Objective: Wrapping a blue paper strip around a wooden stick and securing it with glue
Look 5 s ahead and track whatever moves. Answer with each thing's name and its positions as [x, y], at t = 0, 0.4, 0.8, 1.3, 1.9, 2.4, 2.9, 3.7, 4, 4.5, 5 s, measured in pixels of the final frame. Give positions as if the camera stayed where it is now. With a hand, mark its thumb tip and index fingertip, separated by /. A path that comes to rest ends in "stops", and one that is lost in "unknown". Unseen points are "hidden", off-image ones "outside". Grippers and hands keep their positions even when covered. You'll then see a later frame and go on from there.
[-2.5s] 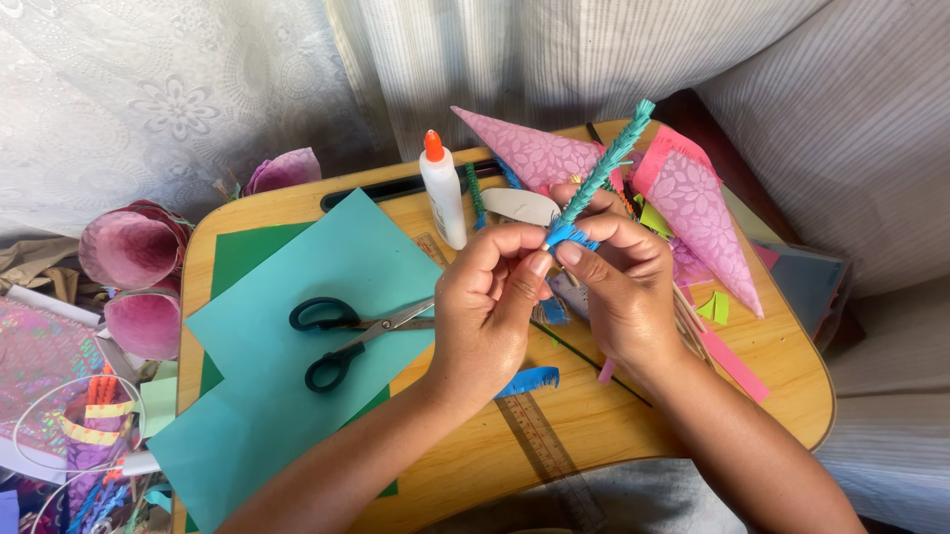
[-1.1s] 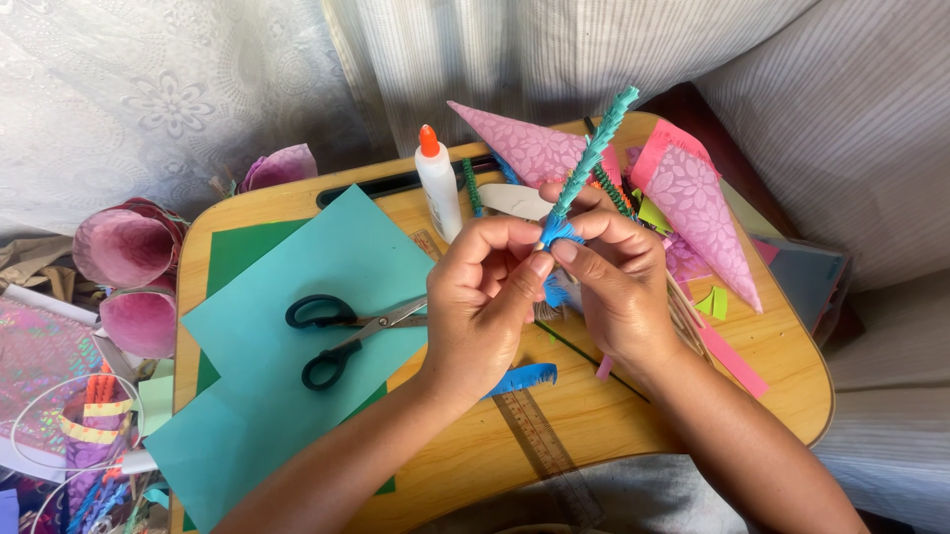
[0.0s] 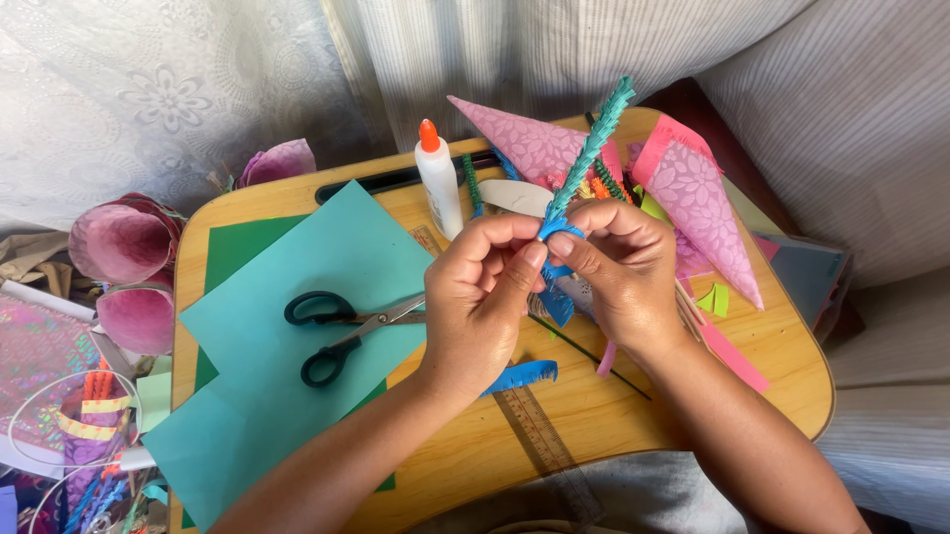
right hand: [551, 238]/[568, 241] [555, 232]/[569, 234] [551, 235]/[568, 238] [549, 237]/[567, 240] [541, 245]/[550, 233] [541, 246]/[546, 248] [542, 244]/[558, 247] [544, 244]/[550, 242] stops

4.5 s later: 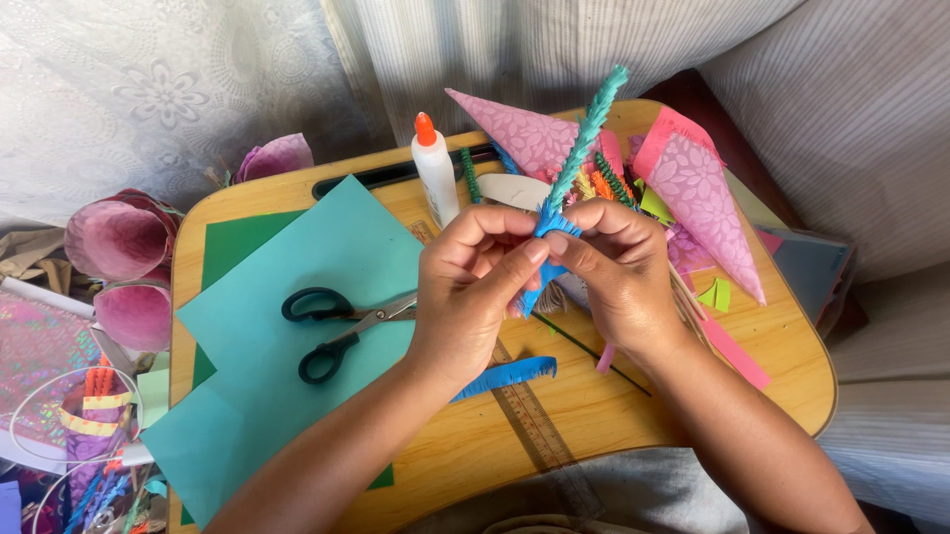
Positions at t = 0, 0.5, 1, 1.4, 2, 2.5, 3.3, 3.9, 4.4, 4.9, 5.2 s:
wooden stick with teal paper fringe: [573, 160] [565, 157] [572, 157] [578, 155] [588, 157] [593, 159] [576, 155] [581, 157] [585, 157] [585, 156] [567, 145]
left hand: [539, 250]/[533, 234] [523, 233]/[533, 224] [532, 243]/[532, 228] [535, 252]/[534, 227] [536, 247]/[528, 225] [536, 247]/[538, 230] [536, 246]/[531, 221] [538, 246]/[533, 220] [537, 246]/[538, 221] [533, 250]/[537, 222] [525, 242]/[531, 213]
right hand: [532, 240]/[544, 236] [532, 242]/[542, 237] [525, 245]/[541, 241] [542, 242]/[549, 240] [546, 234]/[553, 237] [550, 234]/[565, 237] [547, 239]/[554, 232] [553, 241]/[576, 240] [558, 238]/[572, 239] [554, 240]/[567, 239] [545, 235]/[556, 222]

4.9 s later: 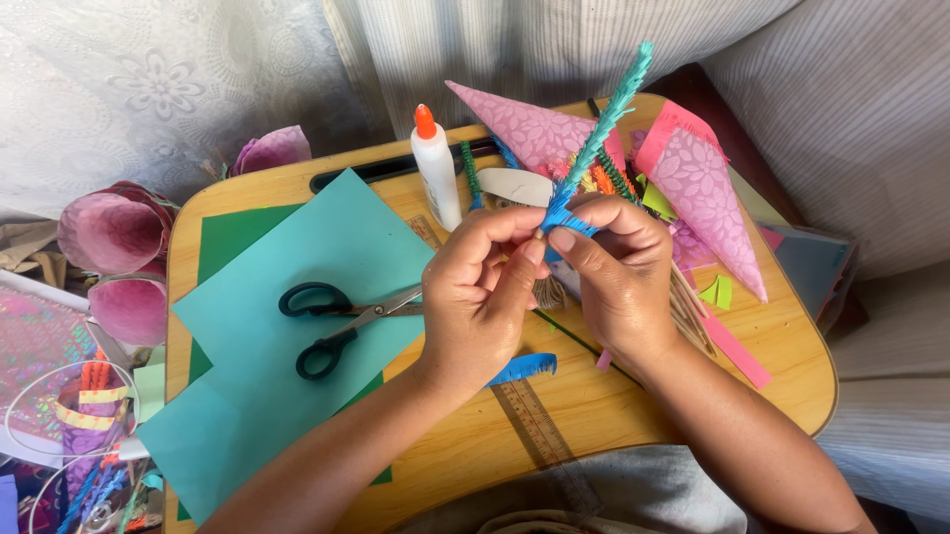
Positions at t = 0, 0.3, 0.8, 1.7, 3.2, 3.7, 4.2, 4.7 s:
wooden stick with teal paper fringe: [589, 150] [570, 138] [564, 130] [572, 133] [609, 150] stops
blue fringed paper strip: [564, 215] [556, 210] [545, 211] [551, 208] [569, 207] [568, 207] [569, 201] [574, 196]
left hand: [535, 246]/[540, 216] [527, 237]/[534, 208] [520, 231]/[530, 205] [532, 240]/[526, 220] [535, 244]/[508, 218] [528, 242]/[502, 210] [540, 246]/[530, 228] [544, 247]/[548, 212]
right hand: [556, 236]/[569, 235] [547, 230]/[558, 217] [555, 231]/[571, 225] [556, 225]/[586, 204] [548, 232]/[552, 202] [551, 232]/[572, 165] [553, 231]/[584, 150] [554, 228]/[599, 146]

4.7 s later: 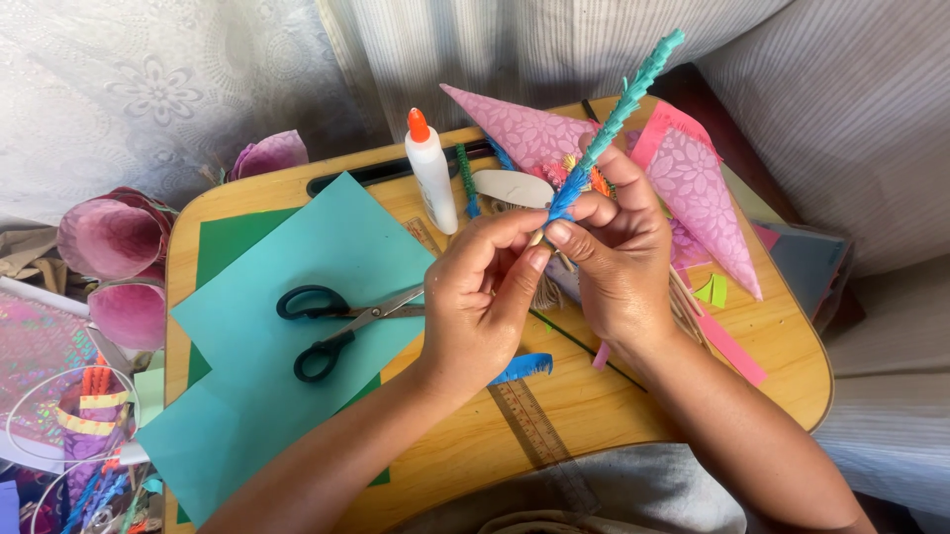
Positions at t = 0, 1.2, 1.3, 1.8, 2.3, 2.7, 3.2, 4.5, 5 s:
left hand: [537, 248]/[540, 213] [536, 249]/[537, 214] [537, 250]/[541, 216] [533, 255]/[517, 217] [531, 254]/[522, 227] [529, 253]/[526, 231] [545, 257]/[553, 222] [525, 245]/[518, 218] [524, 244]/[519, 220]
right hand: [548, 229]/[592, 148] [553, 229]/[567, 229] [552, 230]/[565, 230] [550, 228]/[559, 230] [549, 229]/[555, 228] [548, 235]/[546, 230] [559, 219]/[563, 214] [550, 227]/[553, 226] [546, 227]/[549, 226]

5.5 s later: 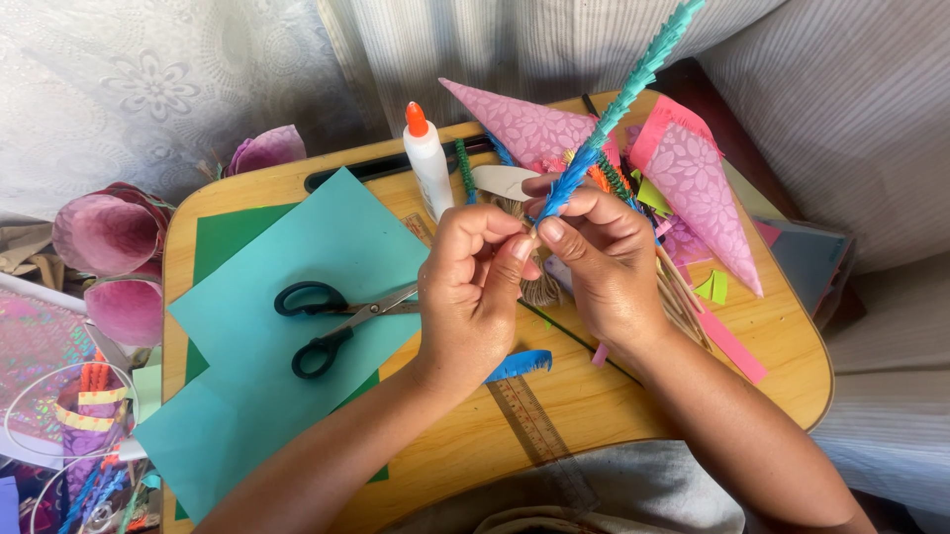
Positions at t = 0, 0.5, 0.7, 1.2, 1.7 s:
wooden stick with teal paper fringe: [603, 131] [622, 126] [619, 126] [615, 128] [626, 132]
blue fringed paper strip: [568, 181] [593, 168] stops
left hand: [521, 237]/[518, 226] [540, 245]/[532, 226] stops
right hand: [550, 222]/[552, 218] [561, 207]/[566, 205] [557, 209]/[563, 204] [558, 205]/[560, 202] [610, 190]/[559, 185]

